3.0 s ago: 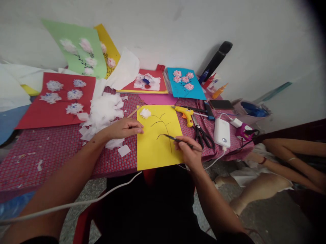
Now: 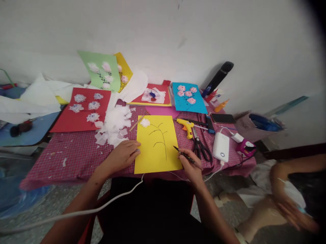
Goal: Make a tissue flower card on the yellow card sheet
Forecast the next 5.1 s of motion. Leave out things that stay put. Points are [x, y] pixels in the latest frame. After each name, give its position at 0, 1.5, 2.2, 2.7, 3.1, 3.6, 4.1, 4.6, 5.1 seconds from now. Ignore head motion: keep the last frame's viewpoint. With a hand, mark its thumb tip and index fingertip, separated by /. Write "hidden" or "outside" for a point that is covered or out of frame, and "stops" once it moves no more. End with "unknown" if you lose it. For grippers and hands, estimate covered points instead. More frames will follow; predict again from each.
black pen: [186, 156] [175, 137] [178, 137] [177, 137] [179, 137] [181, 137] [171, 127] [171, 126] [174, 126]
left hand: [139, 153]/[140, 151] [141, 145]/[140, 146] stops
right hand: [182, 155]/[180, 151] [171, 136]/[168, 135] [174, 135]/[171, 135] [174, 136]/[171, 134] [175, 136]/[172, 136] [176, 134]/[174, 132] [167, 126]/[165, 126] [167, 126]/[164, 125] [170, 126]/[168, 125]

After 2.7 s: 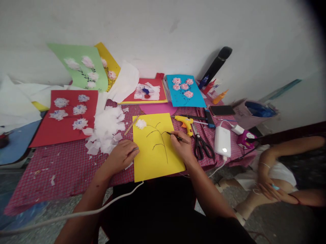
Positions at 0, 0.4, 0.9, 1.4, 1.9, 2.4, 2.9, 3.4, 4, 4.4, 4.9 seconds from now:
black pen: [177, 137] [178, 137] [182, 137] [170, 126] [169, 126] [173, 125] [175, 124] [166, 129] [156, 126] stops
right hand: [173, 136]/[170, 134] [174, 136]/[171, 136] [176, 134]/[173, 132] [165, 126]/[162, 125] [165, 125]/[162, 125] [168, 125]/[165, 125] [171, 124]/[168, 123] [161, 130]/[159, 128] [153, 127]/[150, 126] stops

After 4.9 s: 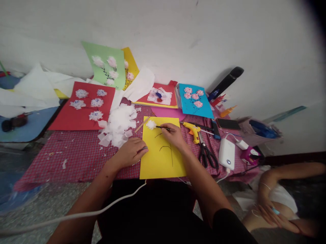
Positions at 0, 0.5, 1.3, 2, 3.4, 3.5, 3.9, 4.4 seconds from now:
black pen: [166, 128] [166, 128] [167, 129] [171, 130] [176, 133] [176, 133] [177, 135] [179, 137]
right hand: [164, 129]/[160, 128] [163, 129]/[160, 128] [165, 129]/[162, 128] [169, 130]/[166, 130] [173, 133]/[171, 132] [173, 134]/[170, 133] [175, 135]/[172, 134] [176, 137]/[173, 137]

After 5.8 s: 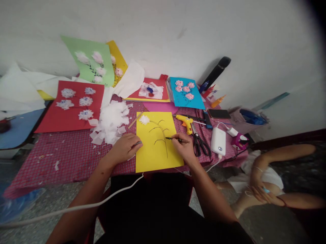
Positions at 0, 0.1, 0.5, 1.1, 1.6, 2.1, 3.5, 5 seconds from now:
black pen: [177, 140] [177, 140] [179, 146] [181, 153] [182, 158] [180, 154] [163, 137] [164, 137]
right hand: [175, 139]/[171, 140] [175, 140]/[172, 141] [176, 145]/[173, 146] [179, 154]/[175, 154] [180, 158]/[176, 160] [176, 153]/[173, 152] [163, 139]/[160, 136] [165, 139]/[162, 137]

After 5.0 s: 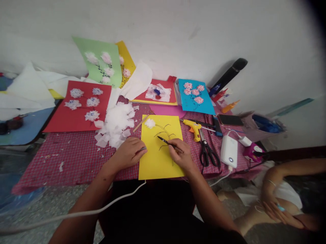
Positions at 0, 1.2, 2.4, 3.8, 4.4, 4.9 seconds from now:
black pen: [170, 144] [173, 143] [176, 146] [175, 160] [178, 158] [175, 156]
right hand: [171, 146]/[168, 144] [172, 144]/[170, 142] [176, 147]/[174, 146] [175, 161]/[171, 158] [179, 161]/[176, 159] [174, 158]/[174, 156]

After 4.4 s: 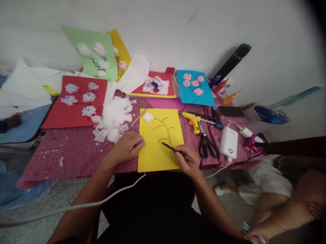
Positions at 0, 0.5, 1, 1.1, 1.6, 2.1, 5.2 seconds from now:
black pen: [176, 150] [173, 149] [161, 150] [160, 149] [157, 146] [159, 147] [169, 108]
left hand: [144, 144]/[143, 144] [145, 145]/[146, 143] [145, 146]/[147, 144] [145, 147]/[147, 146] [144, 146]/[146, 144] [143, 145]/[145, 142] [130, 119]/[132, 117]
right hand: [177, 153]/[174, 151] [172, 151]/[172, 148] [160, 150]/[160, 149] [158, 150]/[159, 149] [158, 147]/[158, 146] [171, 149]/[169, 148] [190, 148]/[186, 145]

